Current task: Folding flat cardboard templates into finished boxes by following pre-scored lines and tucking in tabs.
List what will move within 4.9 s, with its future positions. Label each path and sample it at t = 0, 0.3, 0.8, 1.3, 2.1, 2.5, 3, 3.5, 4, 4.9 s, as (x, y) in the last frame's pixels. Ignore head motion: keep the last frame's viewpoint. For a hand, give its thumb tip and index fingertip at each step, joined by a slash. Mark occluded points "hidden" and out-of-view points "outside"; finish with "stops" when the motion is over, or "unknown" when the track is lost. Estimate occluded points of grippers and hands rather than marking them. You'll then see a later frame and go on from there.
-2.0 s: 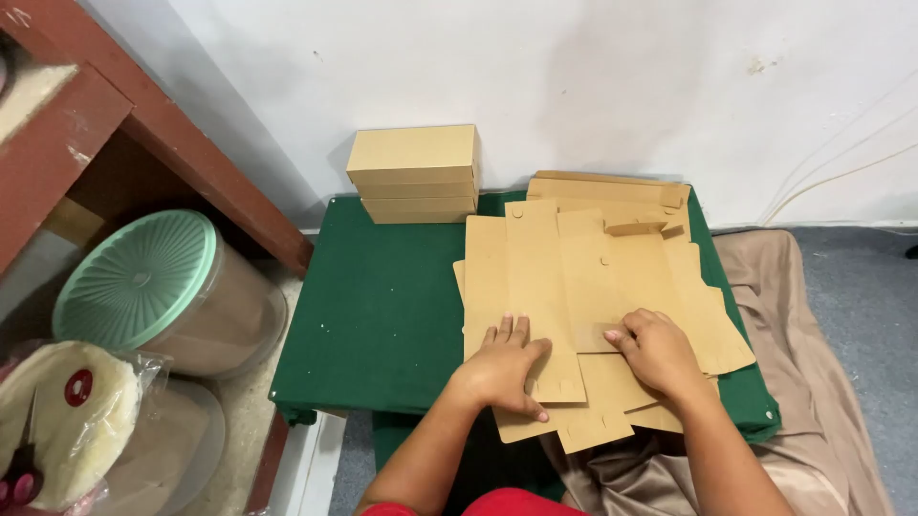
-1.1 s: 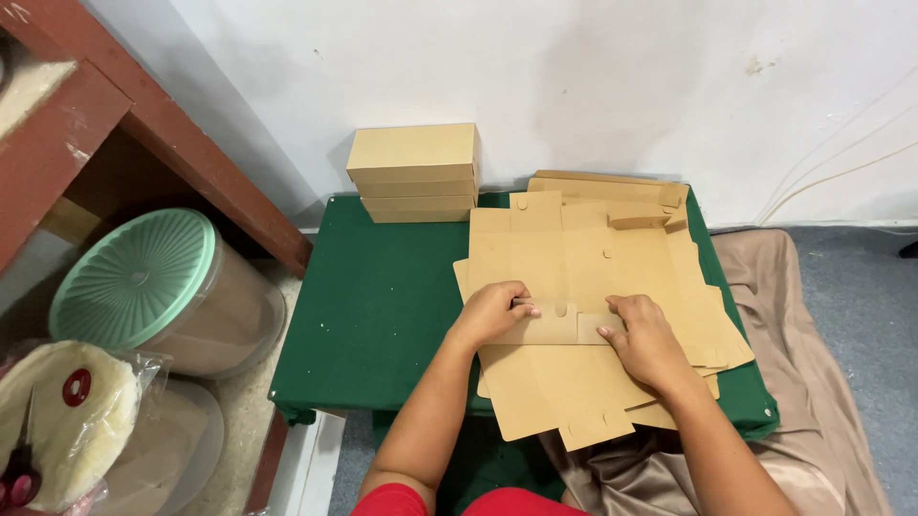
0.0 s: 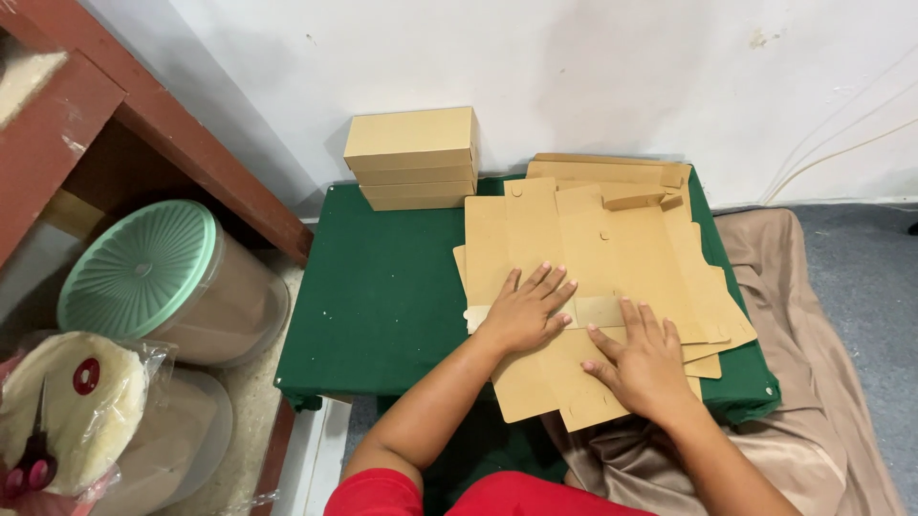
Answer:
left hand: (570, 318)/(574, 286) (571, 319)/(574, 285) (569, 319)/(573, 286) (577, 330)/(575, 281) (578, 331)/(578, 286) (576, 332)/(578, 286) (559, 318)/(556, 281) (545, 307)/(545, 276) (548, 310)/(528, 263) (547, 309)/(528, 264)
right hand: (583, 364)/(592, 332) (573, 362)/(582, 330) (610, 344)/(616, 331) (679, 350)/(679, 321) (659, 306)/(678, 276) (642, 306)/(649, 274) (620, 326)/(623, 325) (586, 341)/(581, 327) (578, 344)/(554, 334) (601, 349)/(601, 322)

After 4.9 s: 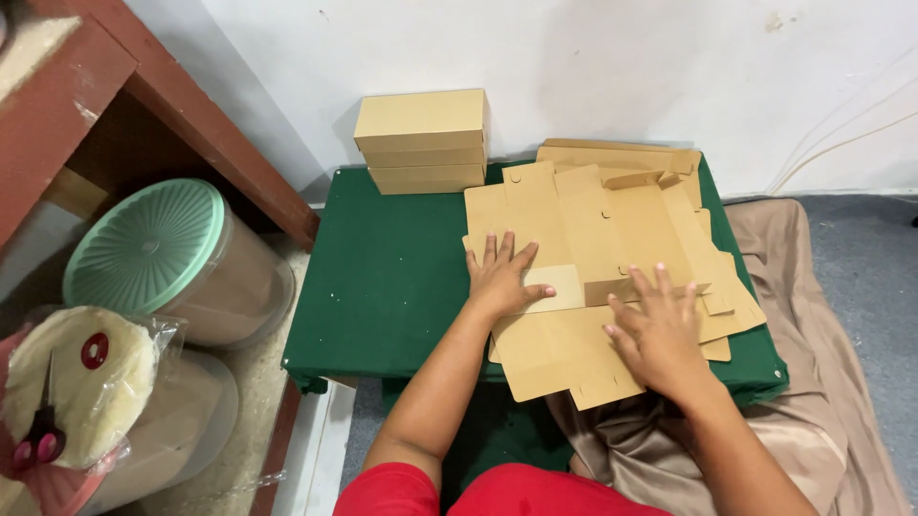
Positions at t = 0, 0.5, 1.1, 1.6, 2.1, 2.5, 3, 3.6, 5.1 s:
right hand: (608, 329)/(608, 304) (597, 331)/(610, 309) (573, 340)/(589, 309) unknown

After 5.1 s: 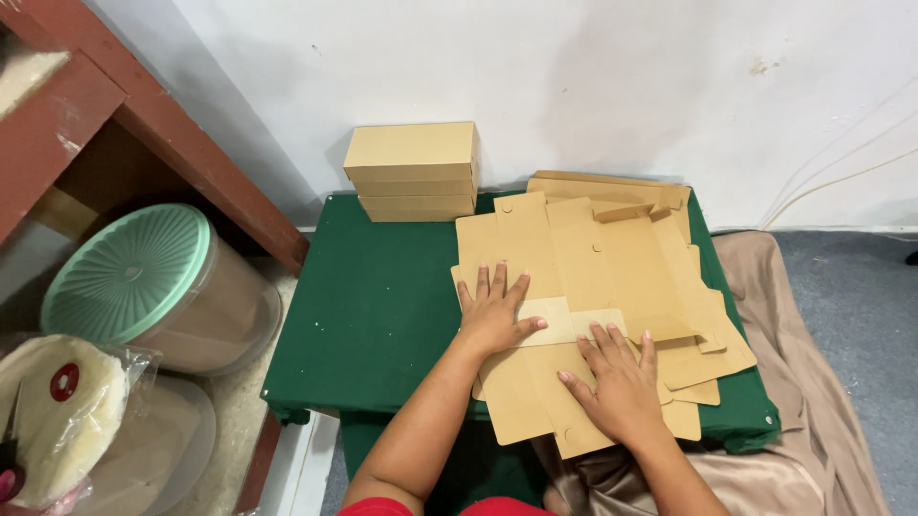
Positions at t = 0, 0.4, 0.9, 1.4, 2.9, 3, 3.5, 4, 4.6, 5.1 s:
left hand: (547, 320)/(526, 274) (545, 319)/(523, 272) (539, 322)/(519, 274) (545, 321)/(529, 272) (540, 331)/(545, 296) (555, 351)/(558, 326) (530, 339)/(546, 330) (569, 347)/(577, 312) (585, 342)/(602, 327) (580, 339)/(597, 327)
right hand: (564, 375)/(579, 339) (563, 373)/(580, 338) (562, 373)/(578, 338) (562, 374)/(581, 333) (559, 371)/(578, 333) (554, 372)/(574, 331) (640, 347)/(647, 323) (630, 330)/(639, 323) (665, 348)/(679, 323) (676, 346)/(678, 319)

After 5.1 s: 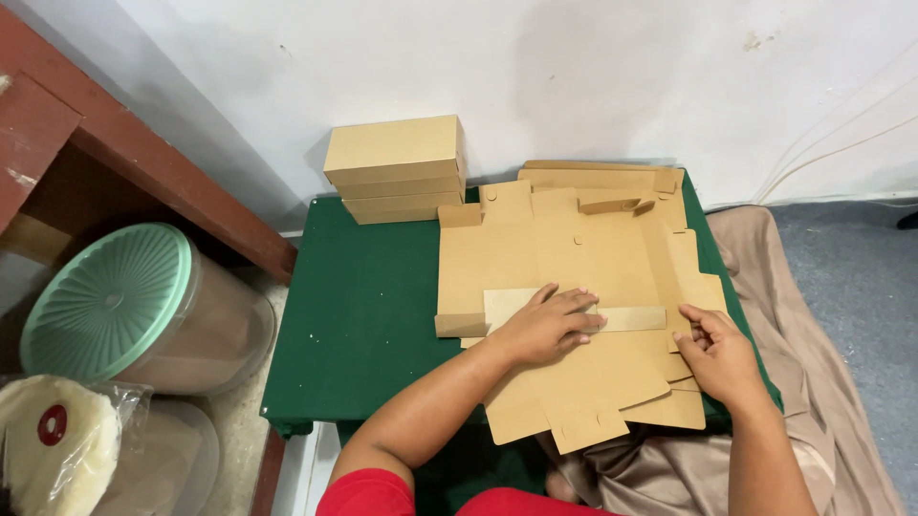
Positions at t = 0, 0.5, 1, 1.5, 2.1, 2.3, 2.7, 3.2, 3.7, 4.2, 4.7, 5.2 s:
flat brown cardboard box template: (558, 264) (567, 269) (598, 290) (606, 285) (623, 279) (616, 261) (603, 267) (588, 249) (584, 255) (580, 264) stops
left hand: (585, 336)/(602, 322) (583, 339)/(601, 329) (593, 345)/(616, 348) (581, 335)/(599, 333) (570, 322)/(585, 333) (563, 296)/(578, 292) (531, 283)/(556, 274) (515, 309)/(542, 299) (541, 322)/(519, 325) (563, 372)/(541, 341) stops
right hand: (682, 337)/(682, 308) (694, 355)/(685, 332) (747, 389)/(734, 369) (717, 377)/(709, 334) (712, 326)/(711, 297) (694, 360)/(684, 330) (653, 374)/(641, 343) (624, 332)/(638, 323) (621, 344)/(645, 333) (606, 345)/(636, 332) (647, 320)/(676, 313) (646, 319)/(681, 292)

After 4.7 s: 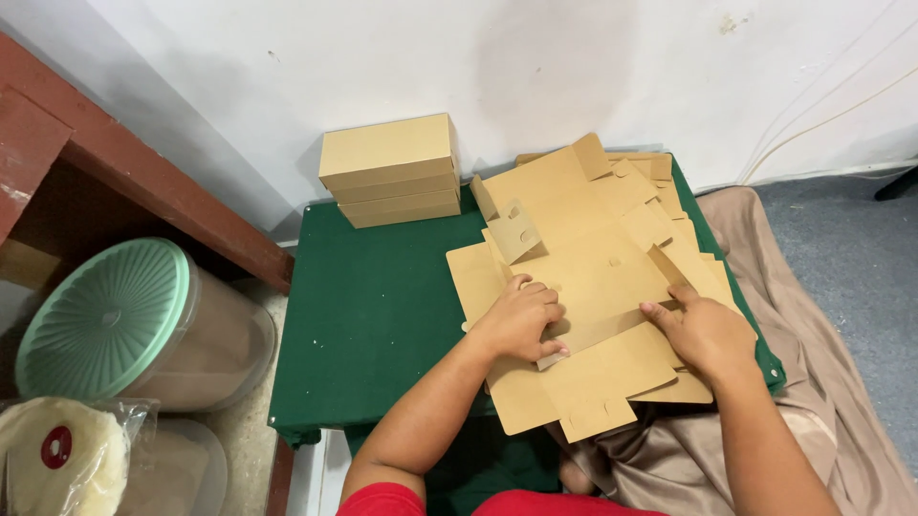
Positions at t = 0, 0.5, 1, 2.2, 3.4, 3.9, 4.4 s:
left hand: (566, 351)/(545, 330) (566, 354)/(542, 330) (565, 354)/(542, 330) (561, 346)/(547, 327) (558, 346)/(570, 331) stops
right hand: (646, 300)/(673, 293) (645, 299)/(676, 272) (650, 306)/(682, 271) (665, 283)/(698, 278) (582, 341)/(612, 274) (637, 323)/(674, 278) (626, 300)/(662, 261)

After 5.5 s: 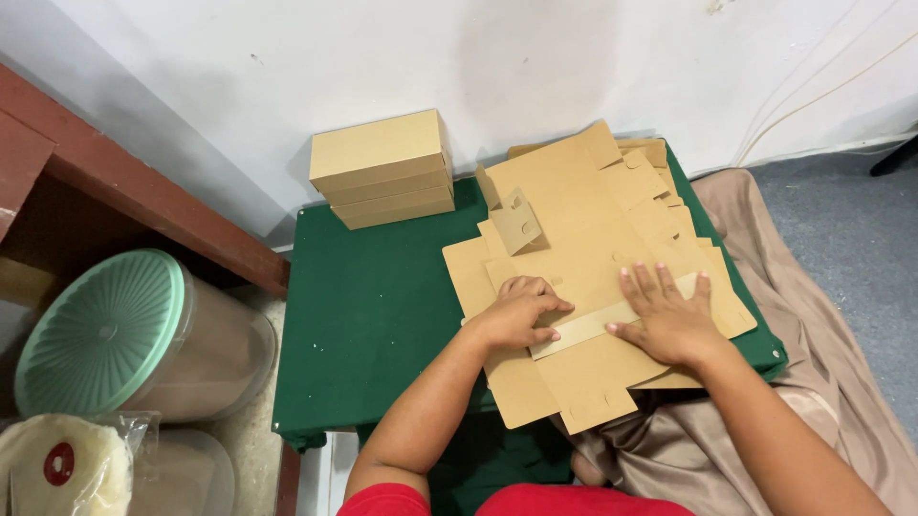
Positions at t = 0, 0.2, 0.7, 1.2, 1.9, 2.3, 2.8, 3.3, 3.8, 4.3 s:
flat brown cardboard box template: (579, 242) (579, 243) (584, 245) (597, 251) (625, 257) (620, 260) (633, 260) (623, 248) stops
left hand: (556, 338)/(567, 310) (557, 337)/(570, 310) (558, 358)/(569, 316) (555, 352)/(560, 361) (476, 278)/(489, 280) (486, 297)/(503, 270) (540, 335)/(535, 287) (543, 313)/(533, 313) (534, 300)/(537, 288) (545, 315)/(548, 304)
right hand: (611, 325)/(625, 275) (657, 306)/(673, 261) (680, 303)/(696, 276) (731, 320)/(712, 297) (685, 314)/(670, 302) (658, 317)/(651, 310) (645, 308)/(646, 307) (628, 293)/(634, 289) (617, 300)/(608, 294) (617, 327)/(593, 317)

